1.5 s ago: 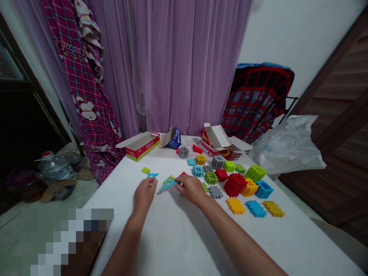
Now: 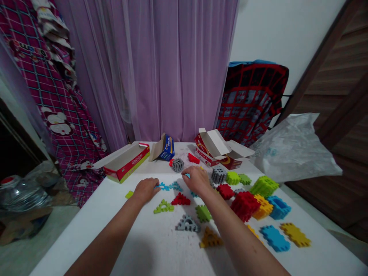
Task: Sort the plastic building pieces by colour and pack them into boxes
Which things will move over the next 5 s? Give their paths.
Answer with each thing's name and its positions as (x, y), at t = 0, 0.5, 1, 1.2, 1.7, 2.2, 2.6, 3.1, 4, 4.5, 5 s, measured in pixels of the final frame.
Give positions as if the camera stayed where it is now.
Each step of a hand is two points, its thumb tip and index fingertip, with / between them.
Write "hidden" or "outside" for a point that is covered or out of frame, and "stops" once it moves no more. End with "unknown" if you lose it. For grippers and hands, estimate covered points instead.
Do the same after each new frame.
small lime green rectangular piece: (129, 195) (129, 195) (129, 195) (129, 195) (129, 195) (149, 185) (151, 200) (152, 207) (150, 208) stops
left hand: (158, 189)/(158, 187) (156, 193)/(155, 192) (171, 188)/(172, 185) (172, 188)/(174, 186) (161, 185)/(162, 183) (151, 187)/(153, 181) (153, 204)/(156, 194) (156, 212)/(155, 201) (153, 209)/(152, 200) (156, 231)/(156, 217) (177, 228)/(175, 215)
right hand: (184, 176)/(181, 175) (211, 185)/(206, 185) (228, 179)/(222, 179) (231, 178)/(224, 178) (229, 179)/(223, 178) (230, 181)/(223, 180) (233, 180)/(226, 180) (235, 195)/(226, 194) (285, 202)/(269, 197) (231, 225)/(221, 223) (217, 236)/(209, 231)

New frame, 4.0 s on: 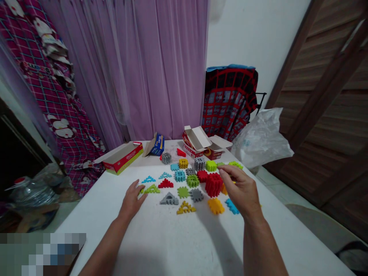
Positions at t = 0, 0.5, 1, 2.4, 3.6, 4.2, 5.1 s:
left hand: (144, 193)/(144, 187) (145, 207)/(146, 198) (161, 204)/(161, 195) (164, 204)/(164, 195) (161, 205)/(160, 194) (131, 185)/(132, 188) (114, 164)/(112, 165)
right hand: (221, 170)/(215, 170) (194, 193)/(189, 193) (189, 205)/(185, 203) (192, 215)/(188, 203) (194, 209)/(190, 204) (195, 208)/(190, 202) (196, 204)/(190, 199)

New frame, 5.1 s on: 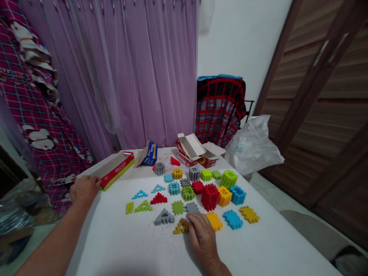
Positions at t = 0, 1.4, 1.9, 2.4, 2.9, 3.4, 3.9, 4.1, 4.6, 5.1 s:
long red and green cardboard box: (114, 169) (109, 207) (110, 210) (104, 230) (103, 237) (103, 236) (101, 234) (107, 230) stops
left hand: (100, 179)/(98, 180) (108, 226)/(106, 231) (116, 234)/(113, 242) (115, 262)/(114, 269) outside outside/(115, 275) outside/(122, 255) outside/(124, 260) stops
right hand: (192, 223)/(185, 217) (193, 228)/(185, 222) (193, 228)/(185, 223) (193, 227)/(186, 221) (194, 227)/(186, 221) (193, 228)/(187, 222) (192, 229)/(187, 223) (192, 230)/(188, 224) (184, 209)/(180, 204) (180, 216)/(176, 204)

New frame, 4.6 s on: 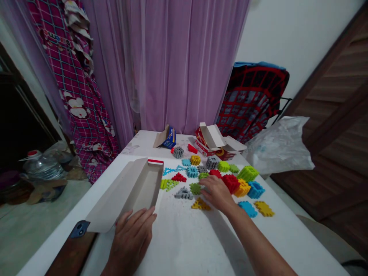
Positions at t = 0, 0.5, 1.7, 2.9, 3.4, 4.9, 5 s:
flat lime green square piece: (195, 189) (194, 188) (151, 178) stops
lime green square piece with hole: (204, 176) hidden hidden (202, 175) (173, 167) (148, 189) (148, 189)
left hand: (149, 225)/(158, 216) (151, 224)/(159, 216) (152, 225)/(158, 217) (151, 224)/(158, 216) (148, 227)/(154, 221) (132, 228)/(113, 205) (134, 230)/(110, 209)
right hand: (203, 189)/(198, 185) (197, 195)/(193, 185) (160, 168)/(161, 163) (208, 182)/(201, 171) (172, 177)/(170, 164) (209, 183)/(202, 175) (209, 184)/(201, 175)

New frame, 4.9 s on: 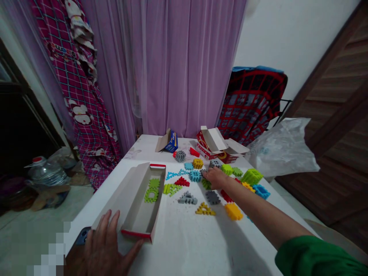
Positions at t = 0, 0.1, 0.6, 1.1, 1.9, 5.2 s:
long red and green cardboard box: (145, 202) (145, 202) (147, 200) (149, 198) (148, 200) (152, 197)
stack of green perforated pieces: (206, 183) (206, 184) (206, 183) (203, 177) (158, 173) (157, 181)
solid lime green toothed plate: (237, 172) (237, 172) (237, 172) (237, 172) (237, 172) (227, 159)
left hand: (136, 235)/(118, 211) (139, 236)/(115, 216) (154, 232)/(120, 221) (147, 228)/(129, 217) (148, 231)/(129, 220) (138, 238)/(136, 219)
right hand: (212, 187)/(205, 178) (213, 188)/(205, 179) (212, 188)/(205, 178) (207, 184)/(201, 172) (160, 180)/(158, 166) (229, 166)/(221, 157)

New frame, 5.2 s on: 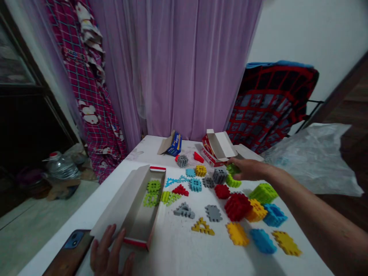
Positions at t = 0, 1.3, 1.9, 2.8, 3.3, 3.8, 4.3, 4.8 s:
solid lime green toothed plate: (233, 169) (146, 206) stops
short stack of lime green pieces: (233, 181) (233, 181) (233, 181) (231, 179) (232, 180) (234, 166) (141, 204) (142, 205)
right hand: (235, 178)/(226, 166) (164, 193)/(158, 187) (190, 184)/(189, 187) (239, 188)/(230, 175) (238, 185)/(230, 177) (235, 173)/(229, 162) (147, 219)/(143, 198) (145, 219)/(143, 201)

